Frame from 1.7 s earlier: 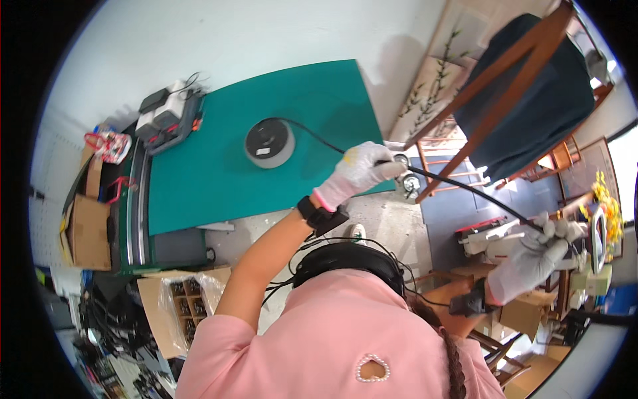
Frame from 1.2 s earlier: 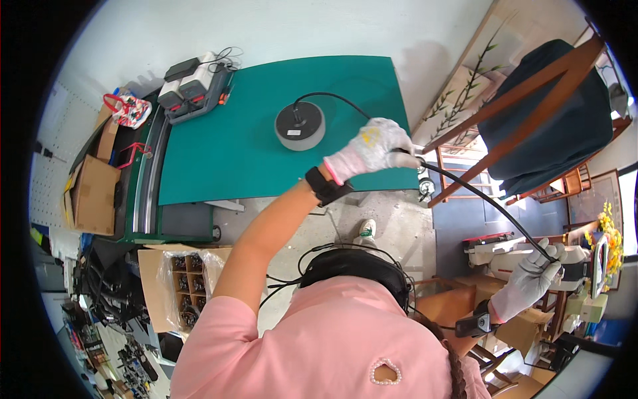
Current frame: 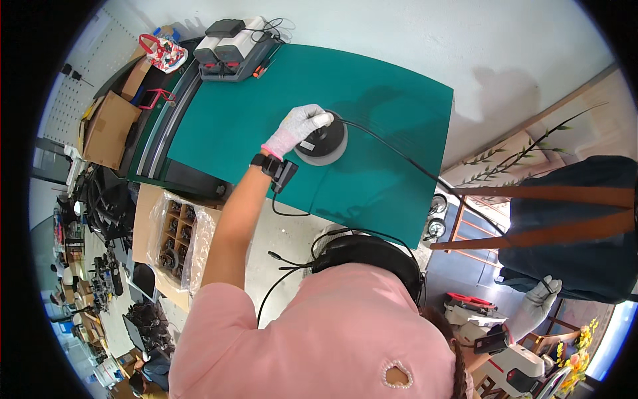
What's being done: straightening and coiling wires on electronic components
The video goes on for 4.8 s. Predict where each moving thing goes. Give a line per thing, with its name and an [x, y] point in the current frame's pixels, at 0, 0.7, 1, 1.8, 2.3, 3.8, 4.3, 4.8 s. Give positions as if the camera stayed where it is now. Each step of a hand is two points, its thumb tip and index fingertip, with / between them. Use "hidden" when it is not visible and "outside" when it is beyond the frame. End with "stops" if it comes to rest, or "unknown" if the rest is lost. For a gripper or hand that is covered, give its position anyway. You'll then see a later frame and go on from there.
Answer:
grey and black hub motor wheel with cable: [321, 139] [322, 142] [326, 146] [327, 151] [326, 151] [362, 139] [362, 142] [381, 153]
left hand: [331, 116]/[326, 124] [293, 124]/[302, 128] [299, 129]/[306, 132] [300, 132]/[307, 135] [309, 134]/[312, 131] [359, 115]/[348, 114] [331, 113]/[345, 121] [339, 146]/[351, 138]
right hand: [554, 298]/[559, 283] [538, 320]/[542, 310] [525, 342]/[529, 332] [512, 357]/[515, 346] [510, 350]/[515, 341] [441, 157]/[445, 143] [353, 135]/[380, 120] [395, 149]/[406, 131]

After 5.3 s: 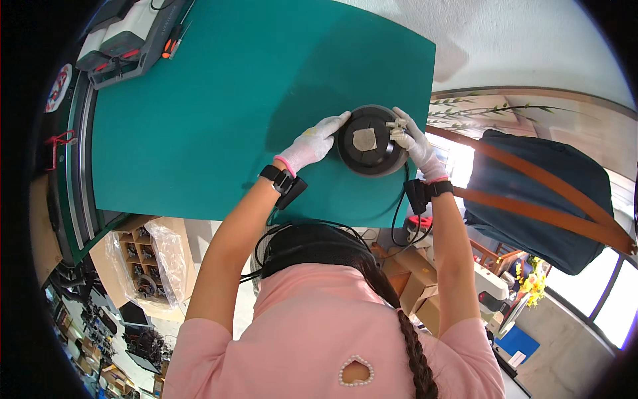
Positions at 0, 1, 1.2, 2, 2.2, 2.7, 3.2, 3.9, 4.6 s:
grey and black hub motor wheel with cable: [373, 141] [373, 142] [372, 141] [353, 139] [360, 134] [333, 141] [338, 138] [292, 124] [298, 125]
left hand: [330, 139]/[349, 114] [338, 197]/[361, 172] [336, 195]/[358, 172] [367, 158]/[348, 108] [369, 161]/[348, 108] [375, 137]/[372, 102] [346, 113]/[338, 87] [264, 90]/[273, 82] [273, 109]/[279, 105]
right hand: [398, 133]/[395, 111] [408, 127]/[399, 112] [402, 126]/[400, 117] [354, 117]/[368, 104] [371, 112]/[374, 104] [485, 154]/[481, 146] [546, 249]/[538, 234] [514, 268]/[513, 258] [480, 290]/[482, 281]

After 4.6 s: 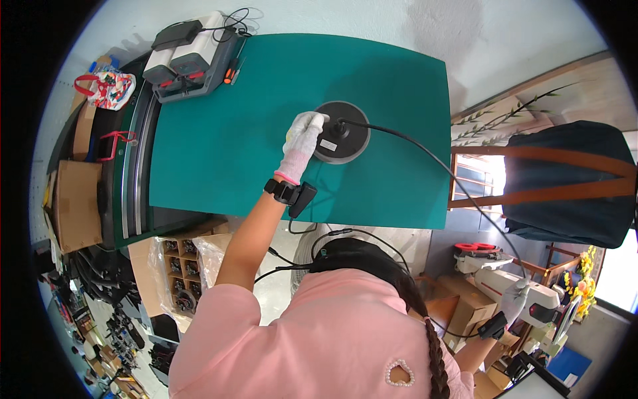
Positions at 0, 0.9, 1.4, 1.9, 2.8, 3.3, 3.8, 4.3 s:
left hand: [318, 116]/[322, 116] [335, 118]/[347, 127] [341, 121]/[357, 121] [336, 119]/[345, 115] [329, 112]/[340, 124] [333, 116]/[346, 118] [331, 111]/[344, 110] [334, 108]/[346, 117]
right hand: [529, 287]/[529, 277] [502, 165]/[511, 157] [402, 120]/[374, 128] [460, 215]/[444, 208] [430, 133]/[434, 130] [385, 74]/[360, 76] [400, 158]/[385, 150] [373, 168]/[374, 162]

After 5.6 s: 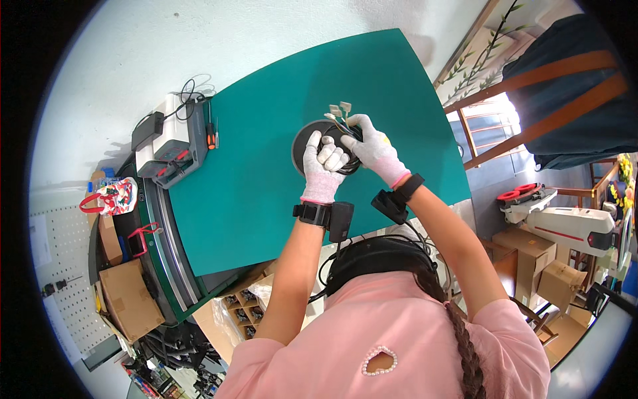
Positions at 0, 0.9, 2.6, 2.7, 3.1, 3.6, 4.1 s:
left hand: [313, 132]/[324, 141] [316, 133]/[326, 143] [315, 135]/[331, 144] [316, 135]/[330, 145] [318, 135]/[334, 144] [318, 132]/[327, 146] [306, 145]/[327, 142]
right hand: [345, 140]/[351, 124] [376, 110]/[374, 113] [347, 139]/[342, 125] [347, 139]/[342, 125] [345, 134]/[339, 127] [347, 122]/[344, 130] [343, 132]/[337, 128]

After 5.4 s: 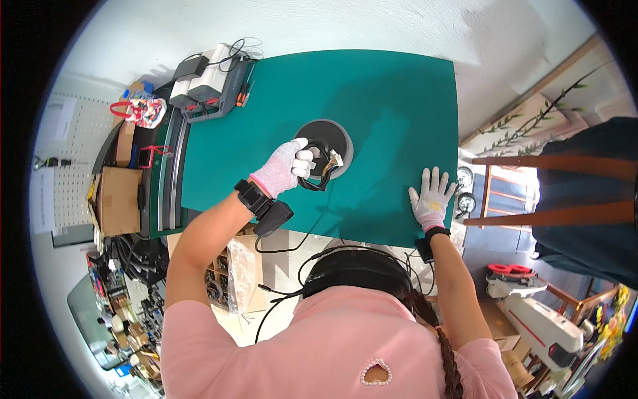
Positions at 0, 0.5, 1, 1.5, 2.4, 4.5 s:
grey and black hub motor wheel with cable: [323, 150] [298, 219] [270, 285] [277, 256] hidden [356, 173]
left hand: [303, 139]/[313, 149] [272, 221]/[279, 234] [273, 289]/[276, 297] [277, 261]/[278, 265] [279, 213]/[281, 214] [315, 228]/[311, 221]
right hand: [412, 189]/[428, 170] [414, 188]/[429, 168] [367, 194]/[372, 170] [272, 220]/[257, 202] [276, 226]/[254, 203] [496, 131]/[496, 128]

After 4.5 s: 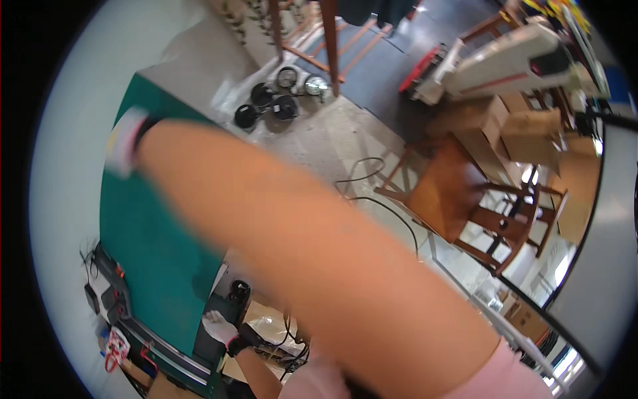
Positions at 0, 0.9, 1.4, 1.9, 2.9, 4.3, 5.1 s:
grey and black hub motor wheel with cable: [284, 108] [284, 108] [212, 145] [213, 147] [281, 130] [114, 348] outside
left hand: [206, 314]/[204, 312] [110, 249]/[100, 256] [137, 298]/[141, 324] [131, 273]/[117, 287] [127, 224]/[111, 239] unknown
right hand: [116, 113]/[120, 108] [230, 156]/[233, 155] [227, 156]/[236, 160] [231, 152]/[233, 158] [283, 142]/[292, 132] [107, 328]/[115, 325] [119, 298]/[110, 293]

